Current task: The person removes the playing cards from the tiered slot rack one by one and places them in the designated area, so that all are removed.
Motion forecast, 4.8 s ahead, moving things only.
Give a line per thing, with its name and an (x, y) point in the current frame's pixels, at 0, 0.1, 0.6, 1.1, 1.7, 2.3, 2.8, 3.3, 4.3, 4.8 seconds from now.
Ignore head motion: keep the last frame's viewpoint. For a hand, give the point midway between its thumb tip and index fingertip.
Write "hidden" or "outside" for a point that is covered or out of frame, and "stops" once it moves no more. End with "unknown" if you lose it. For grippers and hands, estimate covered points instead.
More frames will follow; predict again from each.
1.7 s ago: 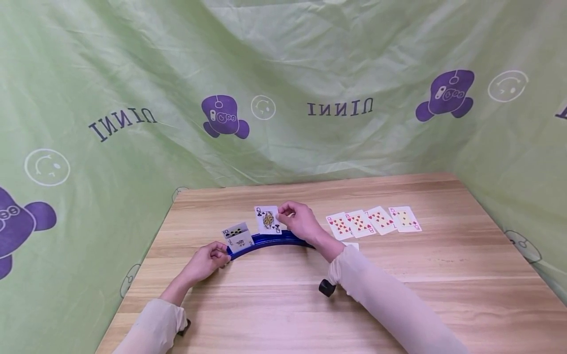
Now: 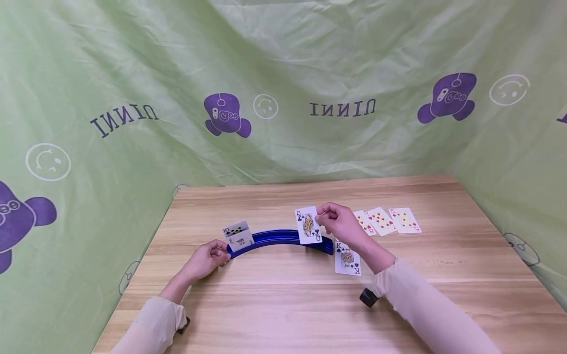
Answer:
queen of clubs card: (308, 225) (312, 226) (326, 228) (342, 232) (359, 237) (370, 248) (372, 254) (373, 258) stops
right hand: (317, 218) (320, 219) (334, 221) (352, 225) (369, 230) (379, 238) (384, 246) (386, 246) (357, 237) (339, 236)

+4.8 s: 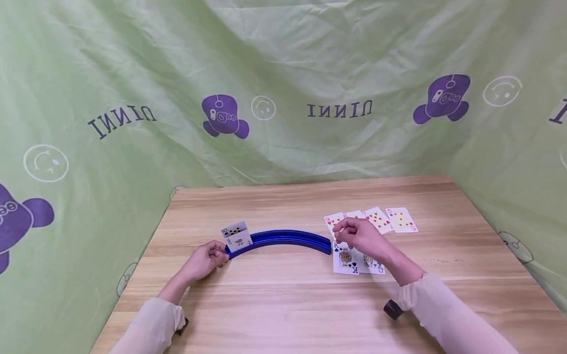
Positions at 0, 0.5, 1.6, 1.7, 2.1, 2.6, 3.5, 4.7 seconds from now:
joker card: (238, 241) (238, 241) (238, 241) (238, 241) (238, 241) (238, 241) (240, 244) (249, 244)
right hand: (337, 236) (319, 238) (281, 239) (279, 239) (270, 237) (258, 239) (250, 240) (255, 235)

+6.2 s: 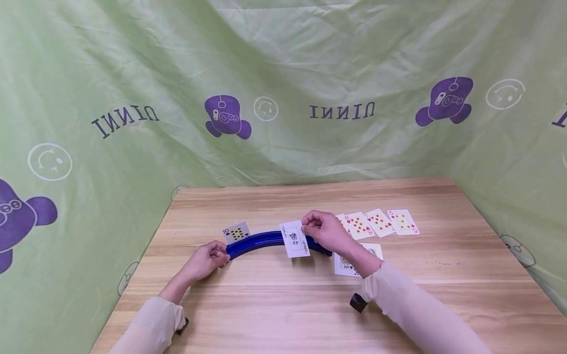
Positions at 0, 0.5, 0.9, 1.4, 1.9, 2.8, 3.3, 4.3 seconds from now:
joker card: (295, 239) (313, 236) (324, 235) (338, 235) (358, 237) (389, 242) (396, 255) (396, 262)
right hand: (303, 229) (321, 227) (333, 226) (348, 226) (371, 227) (401, 232) (407, 244) (394, 237)

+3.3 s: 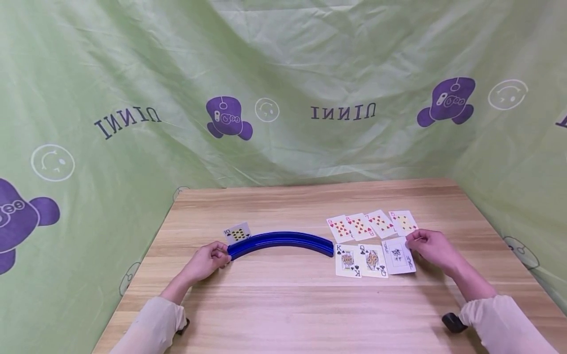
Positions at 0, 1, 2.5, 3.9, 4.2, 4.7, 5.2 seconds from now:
right hand: (409, 245) (396, 238) (342, 230) (288, 227) (280, 228) (265, 229) (255, 230)

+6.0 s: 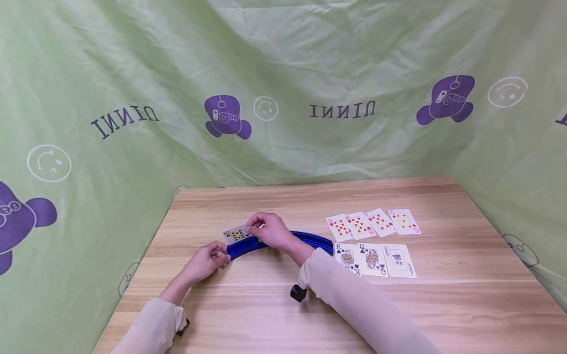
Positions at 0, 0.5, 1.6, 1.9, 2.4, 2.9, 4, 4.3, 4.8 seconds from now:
ten of spades card: (237, 235) (241, 232) (268, 231) (278, 230) (296, 231) (312, 229) (353, 230) (363, 232) (380, 234)
right hand: (246, 230) (248, 226) (274, 223) (284, 223) (303, 222) (321, 221) (364, 222) (375, 223) (391, 225)

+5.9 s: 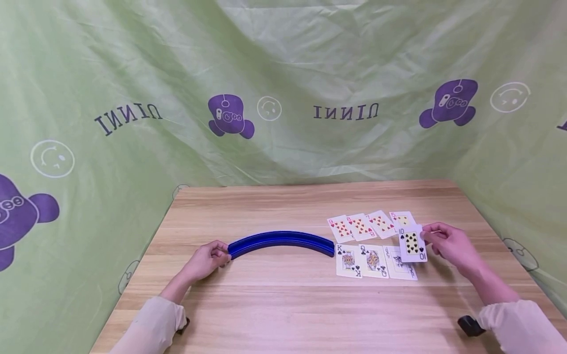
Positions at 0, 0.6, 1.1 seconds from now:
ten of spades card: (412, 244) (425, 254) (430, 260)
right hand: (423, 234) (436, 244) (444, 250)

